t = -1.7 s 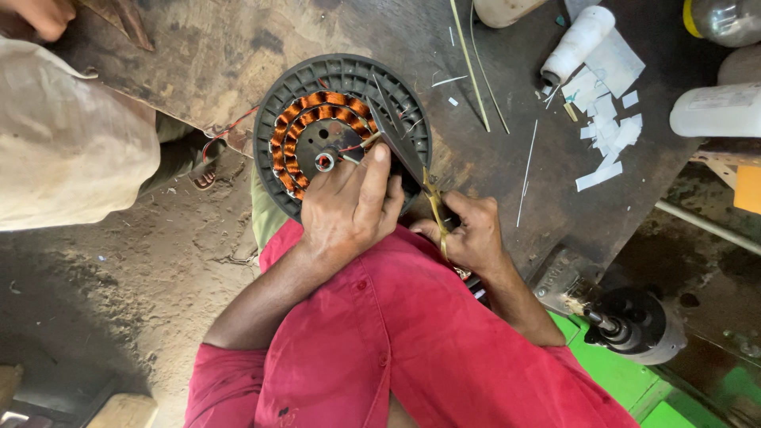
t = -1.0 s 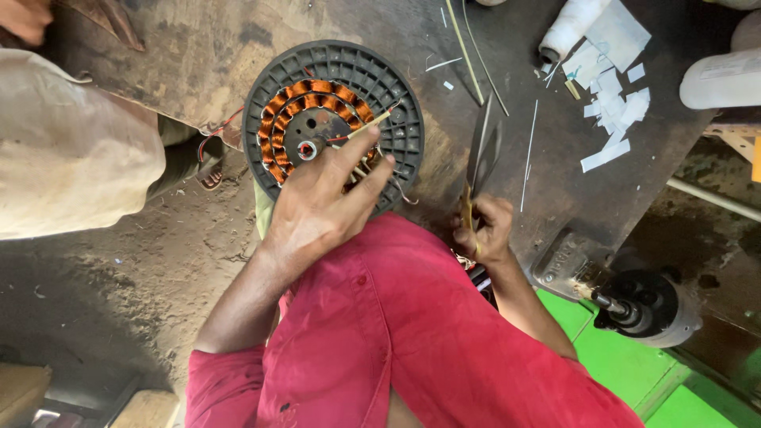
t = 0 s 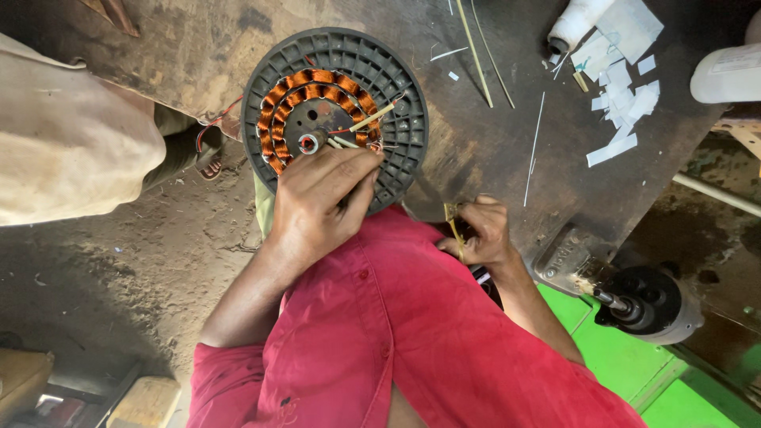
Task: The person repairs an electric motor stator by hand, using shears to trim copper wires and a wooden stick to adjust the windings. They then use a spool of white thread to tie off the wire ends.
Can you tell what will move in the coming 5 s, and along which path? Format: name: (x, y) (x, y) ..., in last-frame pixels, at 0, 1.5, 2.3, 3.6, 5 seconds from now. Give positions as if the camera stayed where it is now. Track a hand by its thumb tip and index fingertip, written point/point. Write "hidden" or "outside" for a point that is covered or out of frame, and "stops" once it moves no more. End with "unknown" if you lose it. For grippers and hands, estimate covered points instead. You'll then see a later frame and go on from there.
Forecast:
steel shears with brass handles: (449, 214) (408, 178) (470, 118) (544, 148) (544, 148)
right hand: (436, 246)/(457, 222) (391, 230)/(439, 202) (503, 182)/(459, 176) (437, 71)/(439, 40) (364, 10)/outside

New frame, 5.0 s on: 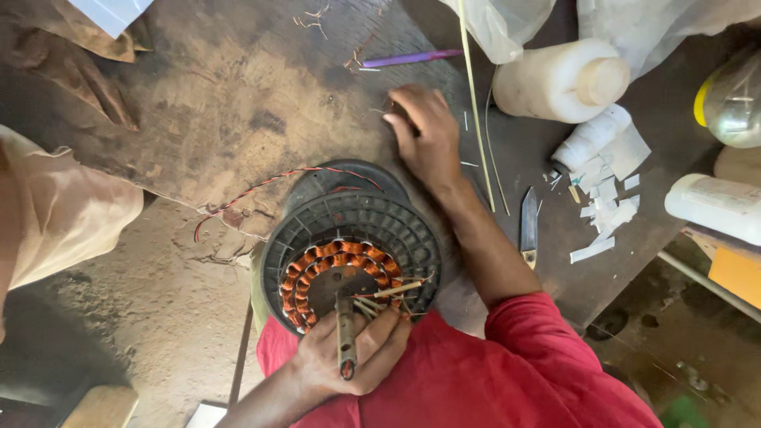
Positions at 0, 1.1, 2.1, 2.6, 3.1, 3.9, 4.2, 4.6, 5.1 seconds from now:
copper-wound motor stator with black ribbed disc: (345, 279) (339, 309) (332, 325) (332, 323) (329, 320) (333, 313) (336, 305) (334, 306) (327, 319)
left hand: (388, 327)/(407, 319) (381, 398)/(367, 385) (362, 368)/(358, 368) (356, 362)/(348, 366) (357, 360)/(349, 362) (346, 371)/(357, 362) (350, 357)/(356, 359) (362, 356)/(355, 349) (363, 366)/(349, 358)
right hand: (386, 121)/(399, 89) (426, 243)/(414, 232) (374, 345)/(375, 342) (379, 348)/(371, 342) (376, 335)/(366, 335) (385, 337)/(378, 334) (379, 337)/(378, 332) (374, 336)/(375, 333) (372, 355)/(372, 340)

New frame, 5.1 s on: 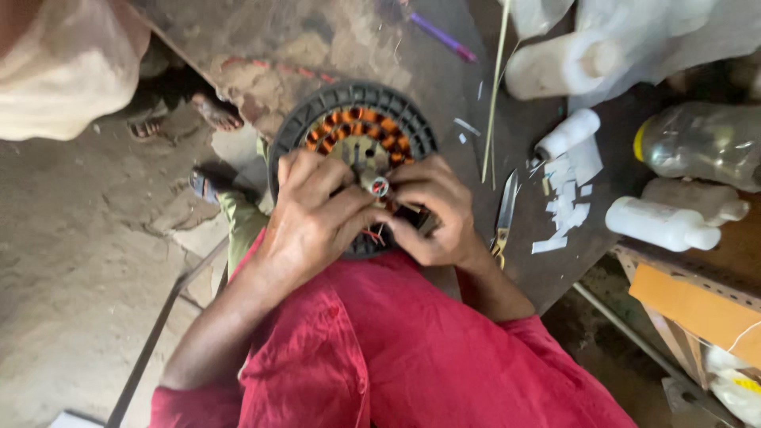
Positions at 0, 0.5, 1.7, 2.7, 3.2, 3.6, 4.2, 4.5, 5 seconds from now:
copper-wound motor stator with black ribbed disc: (356, 160) (362, 162) (367, 167) (370, 171) (369, 172) (366, 170) (374, 166) (372, 166) (369, 163)
left hand: (379, 220)/(372, 199) (372, 231)/(371, 211) (366, 215)/(372, 206) (371, 209)/(374, 202) (377, 213)/(372, 202) (363, 231)/(380, 218) (365, 213)/(379, 206) (376, 216)/(381, 208) (390, 238)/(402, 219)
right hand: (383, 222)/(393, 194) (400, 217)/(402, 205) (387, 216)/(389, 202) (373, 217)/(384, 201) (379, 219)/(383, 205) (391, 225)/(391, 214) (388, 221)/(395, 209) (381, 224)/(392, 210) (424, 225)/(441, 197)

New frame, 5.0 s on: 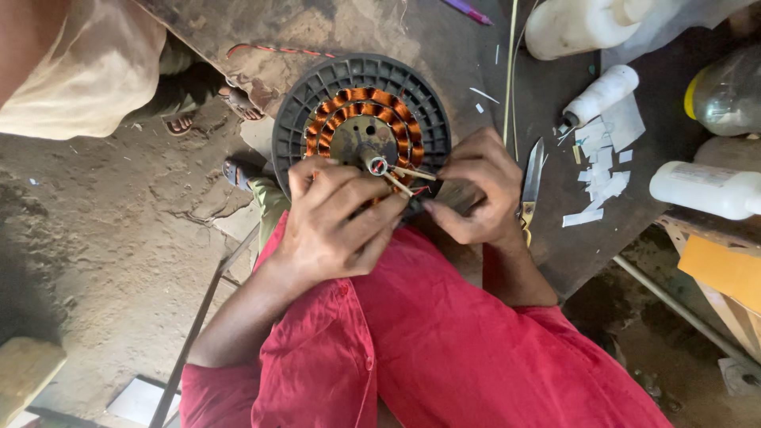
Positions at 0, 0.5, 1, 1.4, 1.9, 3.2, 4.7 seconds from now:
left hand: (389, 216)/(396, 196) (385, 191)/(383, 178) (383, 190)/(380, 176) (365, 196)/(385, 180) (371, 213)/(393, 196) (381, 204)/(395, 195) (375, 197)/(387, 179)
right hand: (426, 203)/(441, 172) (397, 204)/(399, 185) (387, 198)/(395, 183) (396, 204)/(396, 191) (407, 214)/(408, 199) (405, 204)/(407, 190) (394, 200)/(405, 180)

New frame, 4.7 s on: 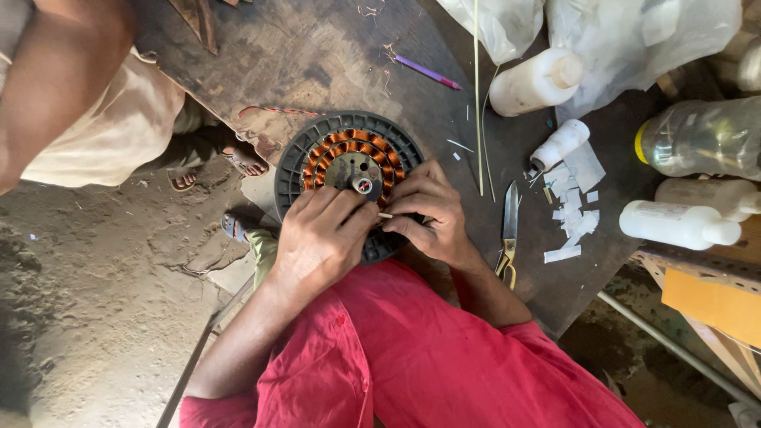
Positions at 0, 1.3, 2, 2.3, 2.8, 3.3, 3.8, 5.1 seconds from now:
right hand: (382, 227)/(390, 209) (399, 226)/(398, 215) (383, 221)/(389, 207) (383, 216)/(388, 206) (386, 221)/(392, 205) (383, 216)/(387, 204) (383, 211)/(389, 205) (390, 218)/(394, 209)

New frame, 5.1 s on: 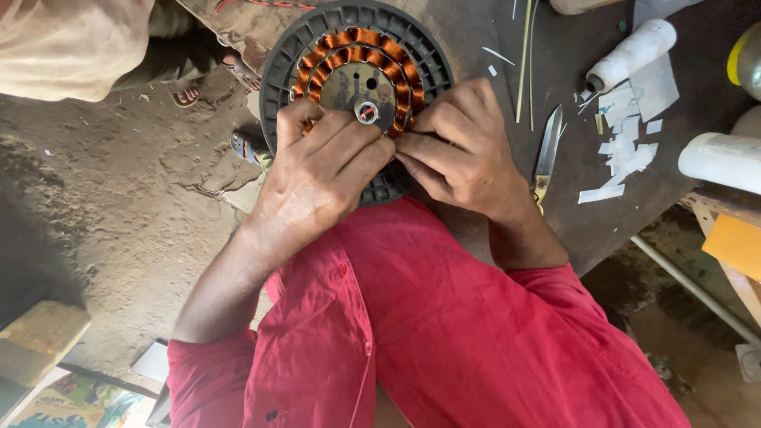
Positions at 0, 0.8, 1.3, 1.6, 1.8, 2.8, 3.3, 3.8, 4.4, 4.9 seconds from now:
copper-wound motor stator with black ribbed disc: (357, 95) (353, 98) (363, 110) (363, 120) (366, 126) (339, 106) (353, 95) (353, 100) stops
left hand: (371, 157)/(386, 142) (376, 158)/(388, 135) (258, 178)/(254, 153) (296, 175)/(289, 160) (292, 168)/(282, 156) (281, 147)/(259, 123) (337, 199)/(258, 113) (350, 207)/(262, 106) (351, 208)/(263, 111) (348, 209)/(259, 114)
right hand: (395, 155)/(400, 145) (404, 156)/(407, 137) (420, 141)/(430, 110) (416, 135)/(427, 110) (418, 136)/(428, 112) outside outside unknown

